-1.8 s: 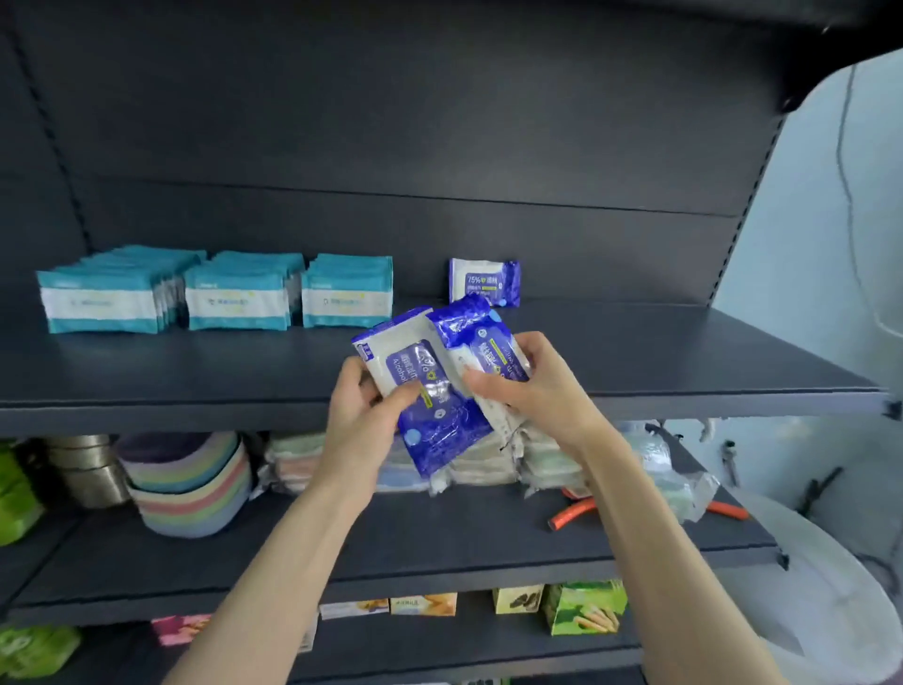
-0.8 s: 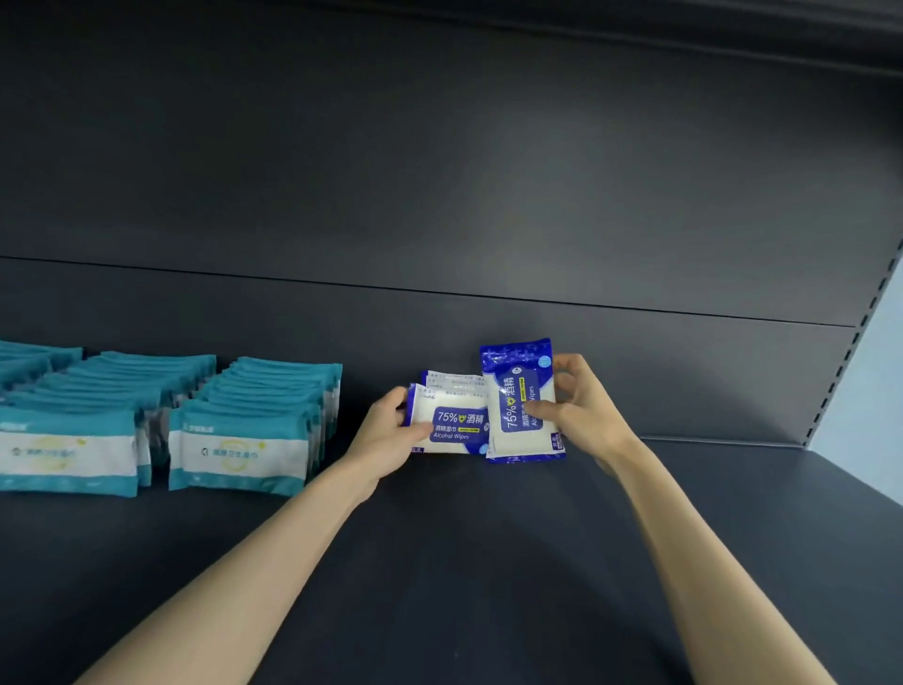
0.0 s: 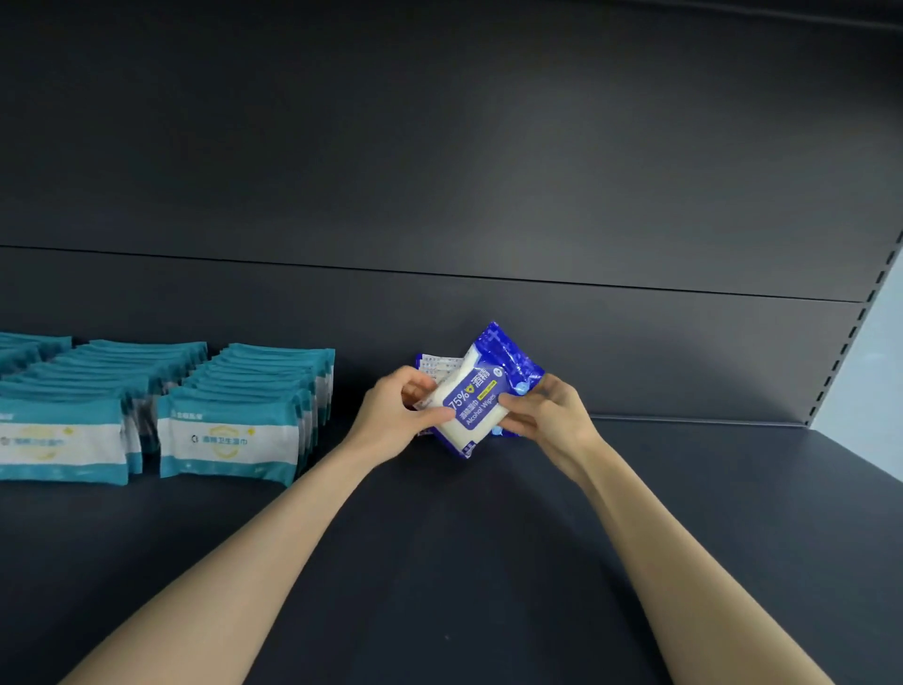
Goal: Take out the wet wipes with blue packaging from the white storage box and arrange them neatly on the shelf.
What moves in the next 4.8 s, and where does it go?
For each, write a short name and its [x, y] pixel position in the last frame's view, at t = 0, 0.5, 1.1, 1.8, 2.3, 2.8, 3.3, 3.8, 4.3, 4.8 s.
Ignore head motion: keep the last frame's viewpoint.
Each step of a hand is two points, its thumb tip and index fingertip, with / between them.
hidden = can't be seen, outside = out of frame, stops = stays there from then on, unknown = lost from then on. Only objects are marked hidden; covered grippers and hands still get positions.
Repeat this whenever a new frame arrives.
blue and white wet wipes pack: [483, 390] [472, 404] stops
left hand: [453, 412]/[435, 384] [440, 405]/[435, 357] [443, 412]/[428, 351] [466, 368]/[458, 330] outside outside outside outside outside outside
right hand: [498, 397]/[505, 383] [489, 425]/[518, 357] [493, 419]/[507, 361] [527, 375]/[540, 343] outside outside outside outside outside outside

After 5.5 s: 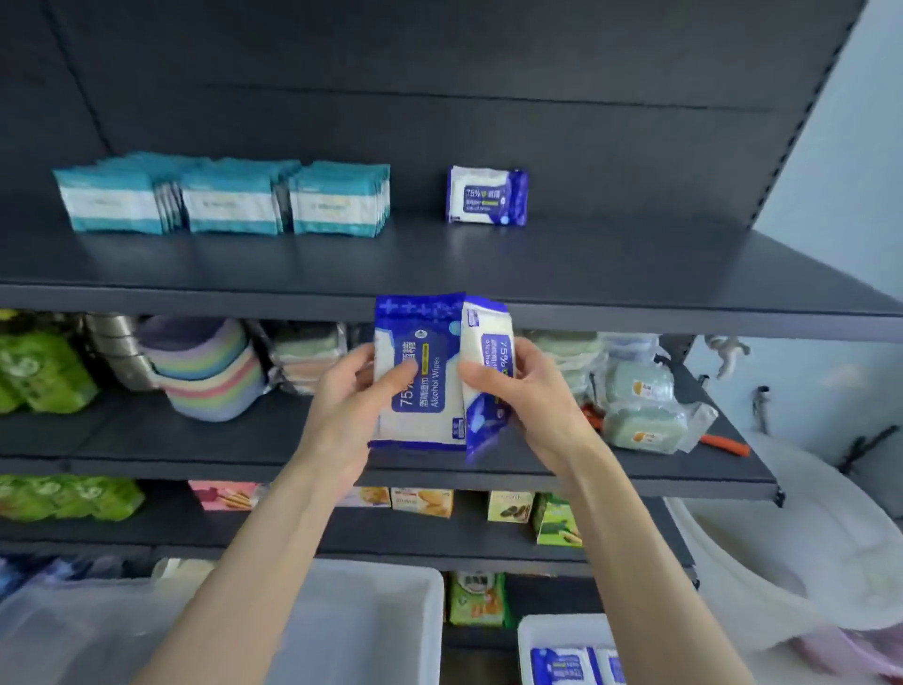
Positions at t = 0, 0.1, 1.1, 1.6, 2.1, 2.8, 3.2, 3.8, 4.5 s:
blue and white wet wipes pack: [420, 373] [422, 328] [463, 196] [472, 198] hidden hidden hidden hidden hidden
blue and white wet wipes pack: [487, 370] [495, 333] [525, 197] [519, 209] [490, 205] [484, 207] [485, 204] [504, 205] [504, 205]
left hand: [419, 364]/[413, 347] [415, 309]/[411, 303] [455, 193]/[470, 170] [459, 200]/[461, 164] [470, 204]/[458, 164] [465, 201]/[456, 163] [468, 192]/[458, 150] [594, 363]/[579, 360] outside
right hand: [454, 369]/[468, 351] [458, 325]/[473, 315] [529, 188]/[523, 173] [525, 191]/[517, 179] [494, 186]/[490, 170] [494, 209]/[502, 163] [499, 204]/[509, 157] [657, 359]/[648, 359] outside

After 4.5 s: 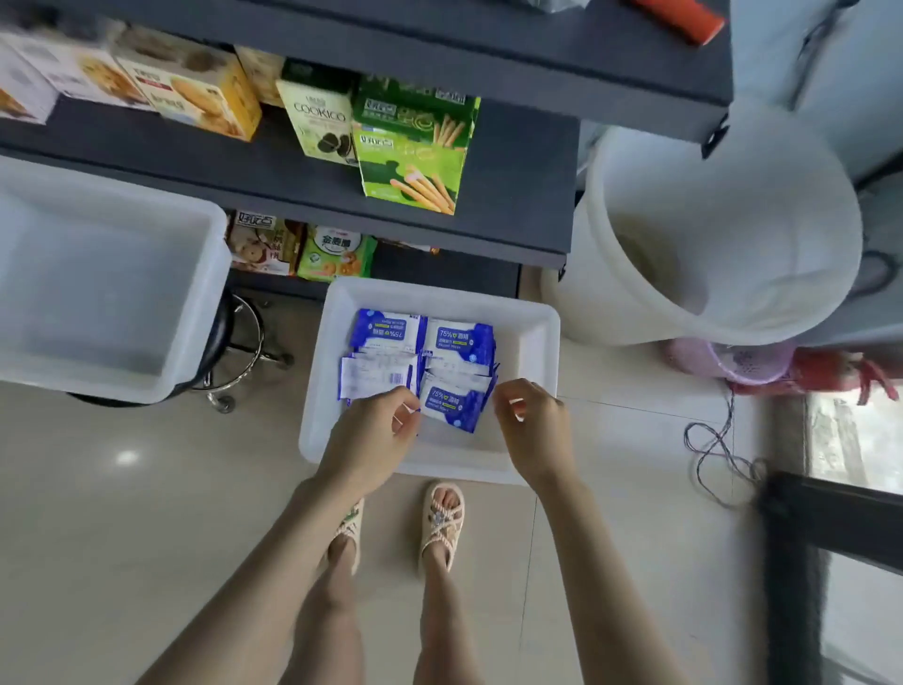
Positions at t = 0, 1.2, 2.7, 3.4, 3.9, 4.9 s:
left hand: [416, 411]/[417, 409] [446, 407]/[425, 399] unknown
right hand: [500, 396]/[493, 398] [462, 387]/[481, 389] unknown

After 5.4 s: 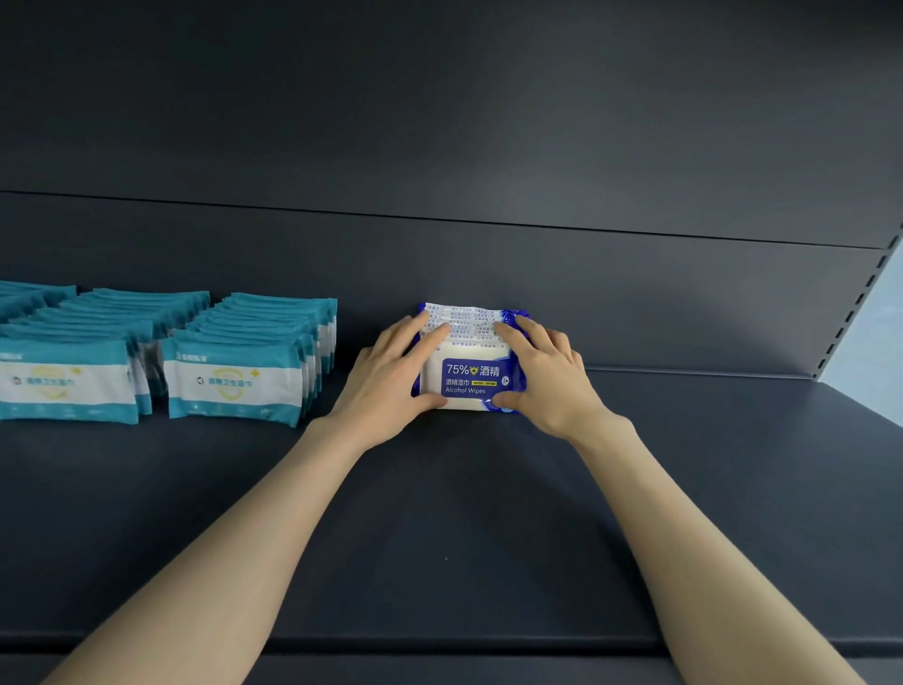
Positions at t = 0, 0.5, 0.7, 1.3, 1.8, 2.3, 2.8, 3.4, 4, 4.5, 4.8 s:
blue and white wet wipes pack: hidden hidden hidden outside outside outside outside outside outside outside [514, 438]
blue and white wet wipes pack: hidden hidden hidden hidden outside outside outside outside hidden outside [323, 493]
left hand: [446, 391]/[440, 313] [447, 369]/[440, 300] [462, 356]/[458, 316] outside outside outside outside outside outside outside [325, 452]/[308, 457]
right hand: [491, 391]/[500, 316] [498, 371]/[512, 303] [549, 347]/[551, 303] outside outside outside outside outside outside [619, 681]/[657, 648] [531, 427]/[551, 406]

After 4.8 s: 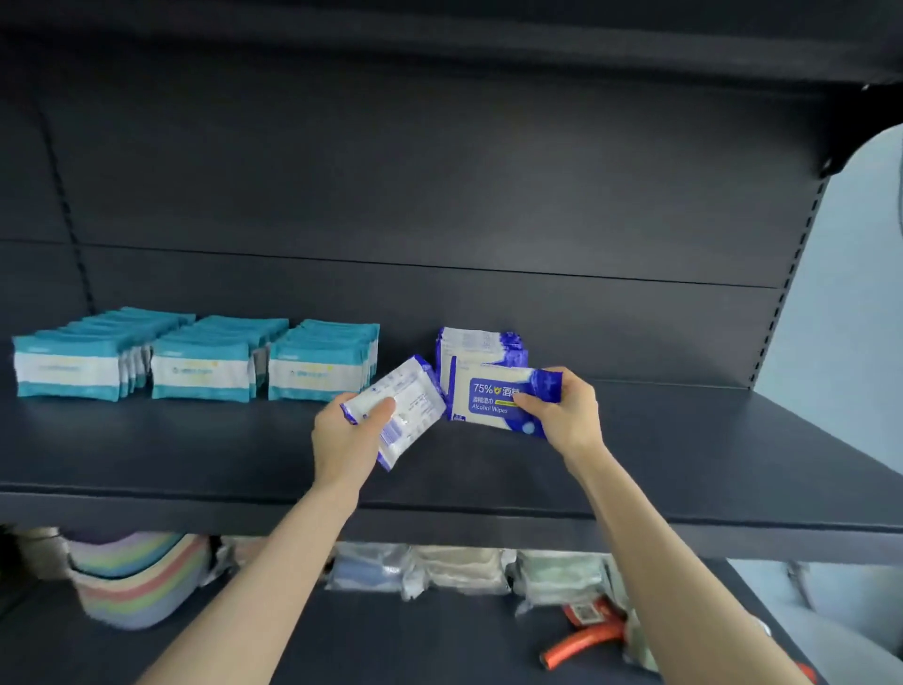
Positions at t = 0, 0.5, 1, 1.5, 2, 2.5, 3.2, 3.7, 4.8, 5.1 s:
blue and white wet wipes pack: [504, 398] [474, 378] [481, 383] [490, 390] hidden hidden hidden hidden hidden hidden
blue and white wet wipes pack: [395, 410] [393, 395] [441, 387] [469, 371] [478, 385] [476, 383] [475, 380] [474, 379] hidden hidden
left hand: [389, 399]/[381, 401] [381, 388]/[376, 388] [432, 376]/[427, 374] [443, 357]/[463, 365] [465, 398]/[463, 378] [457, 388]/[441, 358] [461, 397]/[436, 349] [458, 397]/[435, 376] outside outside
right hand: [515, 393]/[528, 380] [486, 375]/[512, 356] [473, 367]/[476, 368] [501, 349]/[496, 349] [488, 374]/[508, 344] [500, 397]/[512, 394] [488, 399]/[501, 338] [488, 398]/[501, 340] outside outside

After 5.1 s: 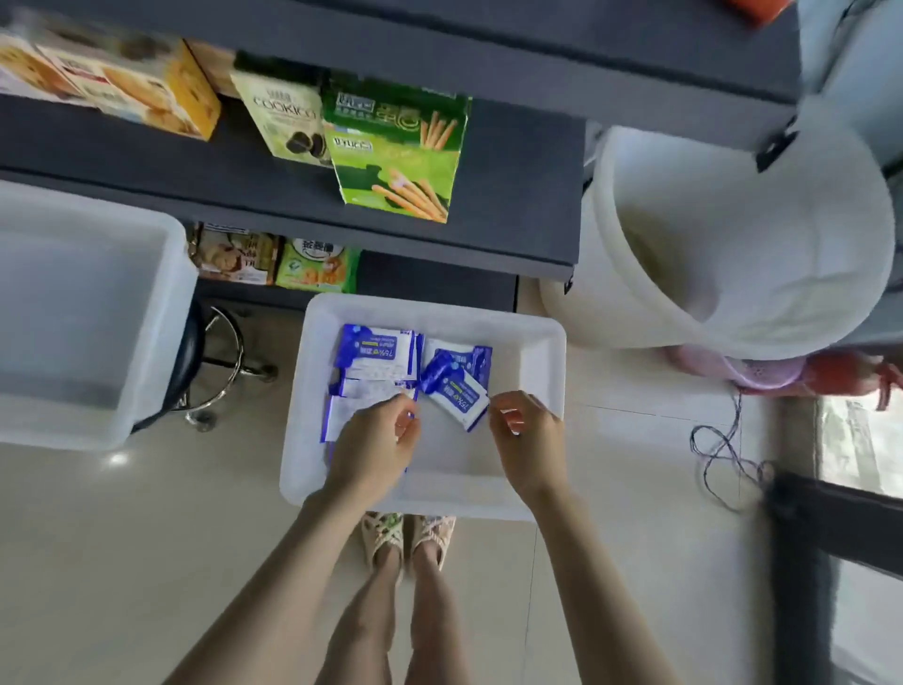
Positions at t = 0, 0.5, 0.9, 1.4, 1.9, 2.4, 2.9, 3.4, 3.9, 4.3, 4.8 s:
blue and white wet wipes pack: [456, 390] [456, 385] [461, 386] [479, 414] [728, 208] hidden hidden hidden hidden hidden hidden
blue and white wet wipes pack: [460, 359] [460, 359] [449, 357] [445, 387] hidden hidden hidden hidden hidden hidden hidden
left hand: [415, 417]/[416, 411] [442, 390]/[423, 372] [442, 373]/[423, 368] [465, 399]/[453, 381] unknown
right hand: [496, 410]/[488, 408] [458, 388]/[480, 371] [468, 384]/[476, 386] [484, 418]/[480, 411] outside unknown

